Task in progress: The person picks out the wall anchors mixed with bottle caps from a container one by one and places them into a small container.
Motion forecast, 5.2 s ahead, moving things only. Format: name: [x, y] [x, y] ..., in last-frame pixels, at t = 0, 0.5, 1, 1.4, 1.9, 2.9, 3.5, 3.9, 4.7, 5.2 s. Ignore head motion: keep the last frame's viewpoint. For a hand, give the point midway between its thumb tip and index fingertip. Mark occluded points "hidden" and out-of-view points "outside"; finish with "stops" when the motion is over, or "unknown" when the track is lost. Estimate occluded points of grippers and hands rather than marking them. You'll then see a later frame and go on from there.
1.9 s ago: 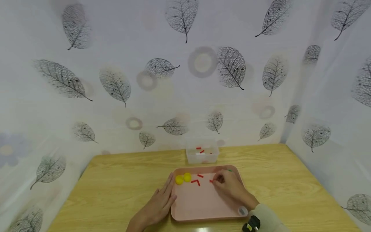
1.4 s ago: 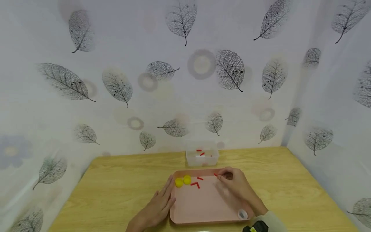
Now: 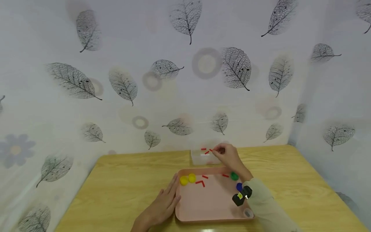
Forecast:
red wall anchor: [225, 175] [225, 175] [225, 175] [225, 175] [225, 175] [224, 175] [224, 178] [223, 179] [214, 160] [212, 150]
right hand: [213, 153] [211, 151] [211, 151] [213, 154] [220, 163] [224, 177] [225, 181] [225, 181] [215, 163] [212, 152]

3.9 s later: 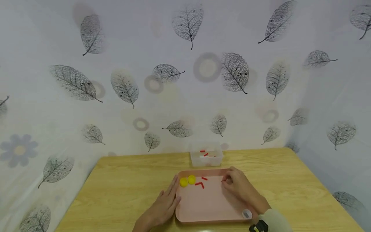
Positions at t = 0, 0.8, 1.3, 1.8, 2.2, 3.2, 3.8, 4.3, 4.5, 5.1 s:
red wall anchor: [222, 181] [214, 163] [211, 152] [208, 146] hidden hidden hidden hidden hidden hidden
right hand: [223, 182] [215, 165] [212, 155] [209, 148] [208, 148] [206, 166] [203, 178] [202, 182] stops

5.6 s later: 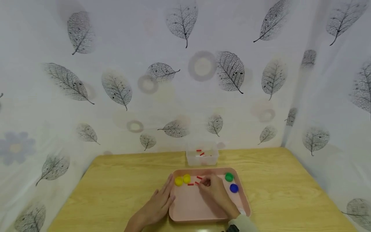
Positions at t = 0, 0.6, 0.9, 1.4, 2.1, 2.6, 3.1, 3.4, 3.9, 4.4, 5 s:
red wall anchor: [197, 183] [197, 182] [198, 177] [200, 172] [200, 162] [202, 145] [201, 146] [201, 147] hidden hidden hidden
right hand: [200, 186] [199, 184] [200, 180] [202, 176] [203, 165] [205, 149] [203, 149] [204, 149] [204, 152] [202, 163] [202, 174]

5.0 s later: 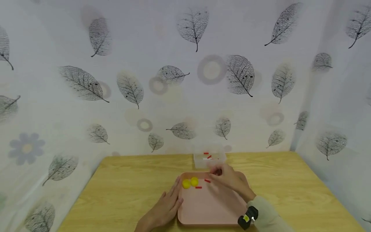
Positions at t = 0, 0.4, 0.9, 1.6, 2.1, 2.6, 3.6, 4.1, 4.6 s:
red wall anchor: [208, 180] [208, 180] [208, 180] [207, 180] [206, 180] [208, 177] [212, 161] [214, 151] [214, 148]
right hand: [209, 176] [208, 177] [208, 181] [207, 182] [208, 183] [209, 180] [215, 164] [217, 154] [217, 151]

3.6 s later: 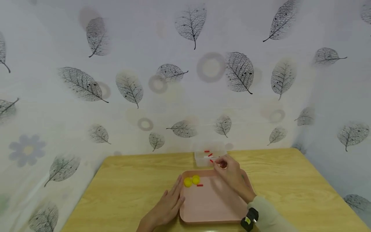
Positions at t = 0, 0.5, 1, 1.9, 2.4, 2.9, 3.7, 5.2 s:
red wall anchor: [212, 161] [214, 151] [215, 148] [197, 154] stops
red wall anchor: [200, 186] [200, 186] [200, 186] [200, 186] [200, 186] [200, 186] [199, 184] [208, 177]
right hand: [214, 164] [217, 154] [218, 151] [216, 151] [210, 158] [202, 175] [200, 185] [208, 178]

